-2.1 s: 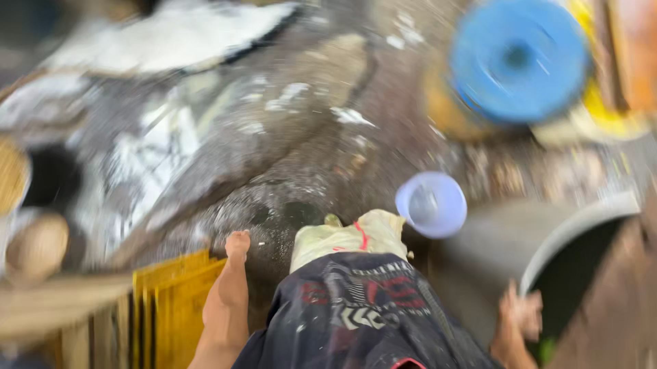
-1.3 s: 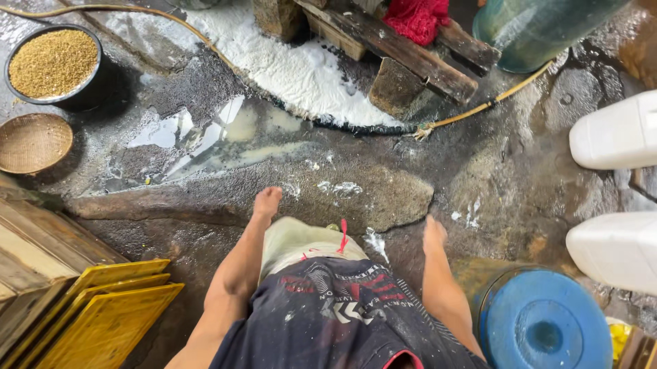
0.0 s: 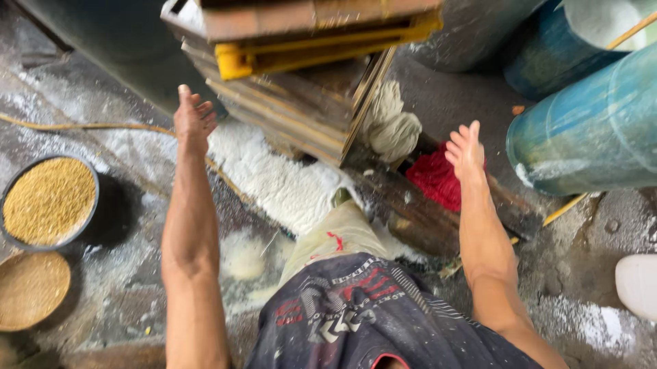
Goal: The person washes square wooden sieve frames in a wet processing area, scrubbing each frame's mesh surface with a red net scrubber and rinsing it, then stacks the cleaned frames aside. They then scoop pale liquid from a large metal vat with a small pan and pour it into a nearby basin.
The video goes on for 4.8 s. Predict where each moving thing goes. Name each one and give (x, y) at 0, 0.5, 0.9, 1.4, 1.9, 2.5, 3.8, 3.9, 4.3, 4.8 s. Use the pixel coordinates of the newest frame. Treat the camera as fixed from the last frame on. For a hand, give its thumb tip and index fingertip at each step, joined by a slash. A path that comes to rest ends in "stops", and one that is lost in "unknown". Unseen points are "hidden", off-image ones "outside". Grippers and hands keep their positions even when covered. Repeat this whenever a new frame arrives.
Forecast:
stack of brown and yellow wooden boards: (320, 23) outside outside (337, 105) (370, 216) (358, 341) outside outside stops
left hand: (182, 80)/(202, 90) (166, 24)/(191, 33) (165, 7)/(185, 16) (196, 128)/(227, 133) (262, 184)/(276, 186) (400, 280)/(389, 292) outside outside (364, 342)/(345, 329) (311, 315)/(308, 325)
right hand: (476, 116)/(458, 122) outside/(396, 10) outside (466, 108)/(436, 112) (483, 290)/(463, 281) outside outside outside outside outside

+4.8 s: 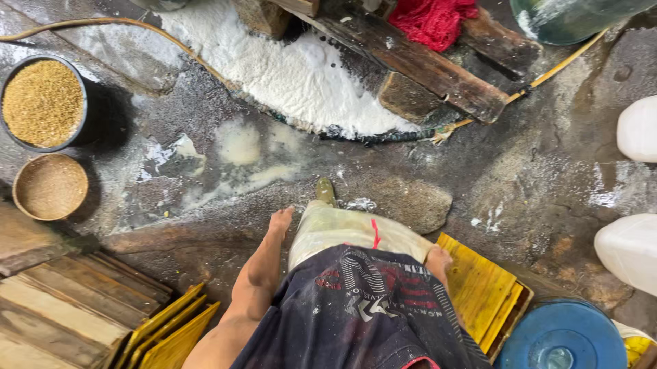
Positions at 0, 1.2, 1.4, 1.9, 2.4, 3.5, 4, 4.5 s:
red net scrubber: (431, 18) (431, 18) (433, 14) outside outside outside outside outside
left hand: (297, 198)/(297, 209) outside outside outside outside (141, 11)/(131, 12) outside outside
right hand: (430, 242)/(433, 251) (426, 37)/(461, 22) (422, 29)/(459, 6) outside outside outside outside outside

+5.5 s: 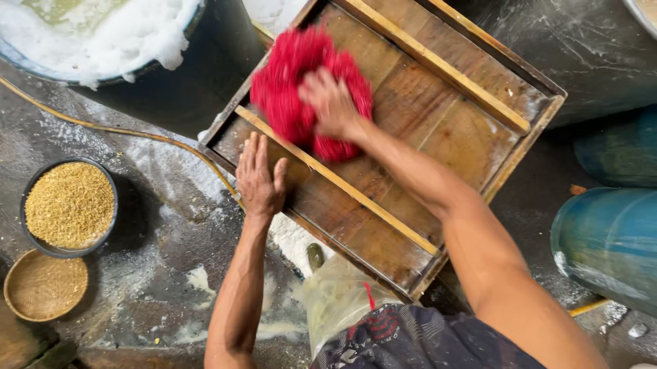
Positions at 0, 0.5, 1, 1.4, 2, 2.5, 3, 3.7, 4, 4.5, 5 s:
red net scrubber: (308, 92) (374, 79) (419, 140) (514, 95) (424, 33) (450, 43) (454, 49) (362, 120) stops
dark square wooden tray frame: (385, 128) (385, 128) (385, 128) (385, 128) (385, 128) (385, 128) (385, 128) (384, 108) (381, 103) (395, 148) (408, 242)
left hand: (285, 161)/(262, 137) (287, 162)/(268, 139) (279, 159)/(263, 136) (291, 169)/(271, 143) (280, 165)/(264, 143) (288, 167)/(271, 144) (274, 159)/(263, 138) (249, 96)/(219, 82) (249, 84)/(231, 85) (252, 176)/(231, 174) (289, 244)/(291, 243)
right hand: (321, 121)/(305, 87) (374, 81)/(367, 51) (433, 134)/(425, 123) (472, 120)/(486, 74) (403, 66)/(413, 23) (419, 72)/(421, 30) (444, 82)/(445, 41) (464, 157)/(492, 121) (438, 195)/(445, 186) (479, 209)/(478, 195) (540, 282)/(498, 267)

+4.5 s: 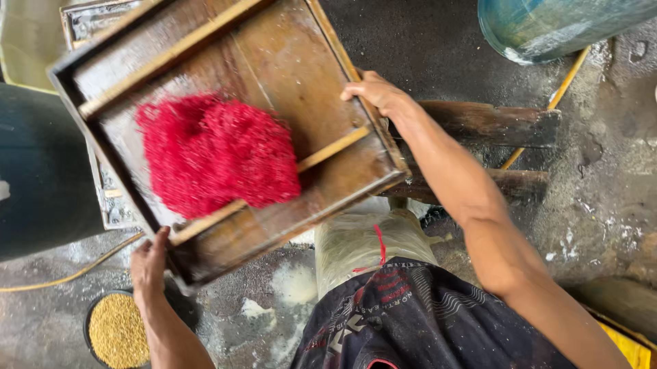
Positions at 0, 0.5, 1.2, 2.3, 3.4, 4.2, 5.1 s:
red net scrubber: (218, 154) (218, 154) (218, 154) (218, 154) (318, 142) (196, 148) (220, 130)
dark square wooden tray frame: (231, 113) (322, 172) (426, 205) (459, 160) (441, 141) stops
left hand: (160, 230)/(154, 239) (234, 253)/(242, 249) (335, 213)/(335, 219) (388, 169)/(377, 174) (309, 181)/(290, 166) (229, 278)/(222, 274) (210, 243)/(197, 241)
right hand: (344, 97)/(344, 84) (451, 108)/(421, 124) (522, 201)/(491, 209) (533, 166)/(527, 180) (315, 175)/(300, 164) (173, 196)/(152, 202) (172, 186)/(149, 164)

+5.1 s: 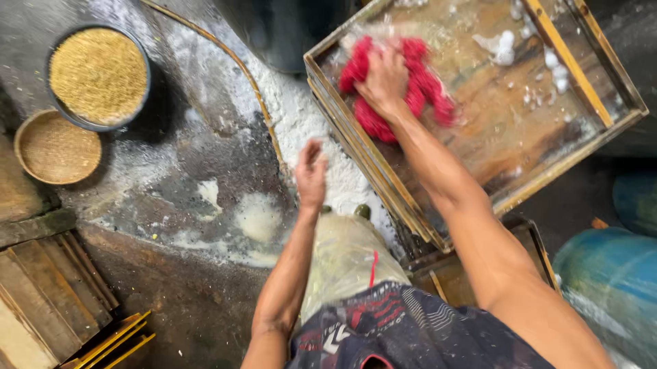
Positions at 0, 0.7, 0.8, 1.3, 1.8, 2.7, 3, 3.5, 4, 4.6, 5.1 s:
red net scrubber: (395, 84) (542, 111) (522, 77) (439, 120) (458, 9) (580, 80) outside (554, 59) (478, 100) stops
orange-brown square wooden tray frame: (477, 87) (477, 87) (477, 87) (477, 87) (477, 87) (477, 87) (477, 87) (477, 87) (480, 83) (485, 101) (494, 225)
left hand: (321, 156)/(310, 140) (387, 108)/(362, 80) (385, 108)/(360, 80) (377, 94)/(348, 69) (377, 92)/(345, 67) (365, 96)/(339, 71) (362, 101)/(337, 75) (367, 92)/(342, 66) (353, 57)/(326, 17) (340, 67)/(308, 67) (340, 187)/(336, 189)
right hand: (355, 87)/(370, 55) (503, 108)/(545, 100) (488, 75)/(524, 64) (426, 152)/(439, 127) (430, 22)/outside (539, 106)/(579, 63) outside (541, 78)/(575, 41) (546, 135)/(568, 118) (468, 204)/(462, 206) (518, 299)/(485, 283)

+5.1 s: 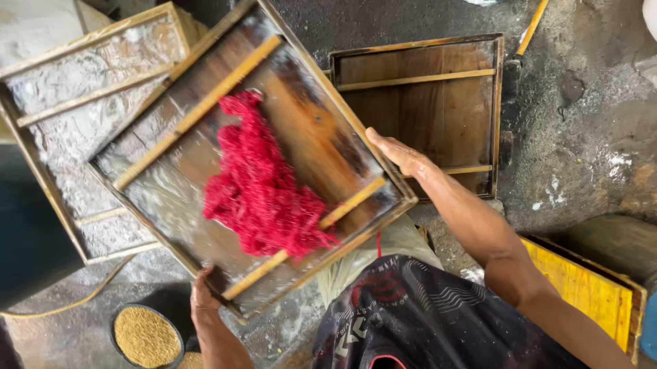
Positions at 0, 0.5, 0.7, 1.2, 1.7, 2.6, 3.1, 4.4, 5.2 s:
red net scrubber: (259, 184) (259, 184) (259, 184) (259, 184) (259, 184) (259, 184) (259, 184) (243, 146) (188, 174)
orange-brown square wooden tray frame: (251, 162) (328, 148) (364, 147) (412, 116) (411, 110) (418, 167) (417, 120) (371, 145) (371, 145)
left hand: (209, 261)/(218, 259) (273, 226)/(267, 219) (288, 192)/(286, 188) (335, 144)/(336, 145) (351, 188)/(348, 185) (346, 201)/(346, 202) (351, 196)/(344, 190) (209, 220)/(190, 212) (182, 273)/(176, 270)
right hand: (368, 138)/(360, 149) (444, 129)/(432, 144) (465, 138)/(448, 151) (508, 126)/(495, 138) (495, 178)/(494, 181) (499, 188)/(498, 186) (478, 139)/(532, 118) (224, 193)/(199, 178) (186, 205)/(168, 210)

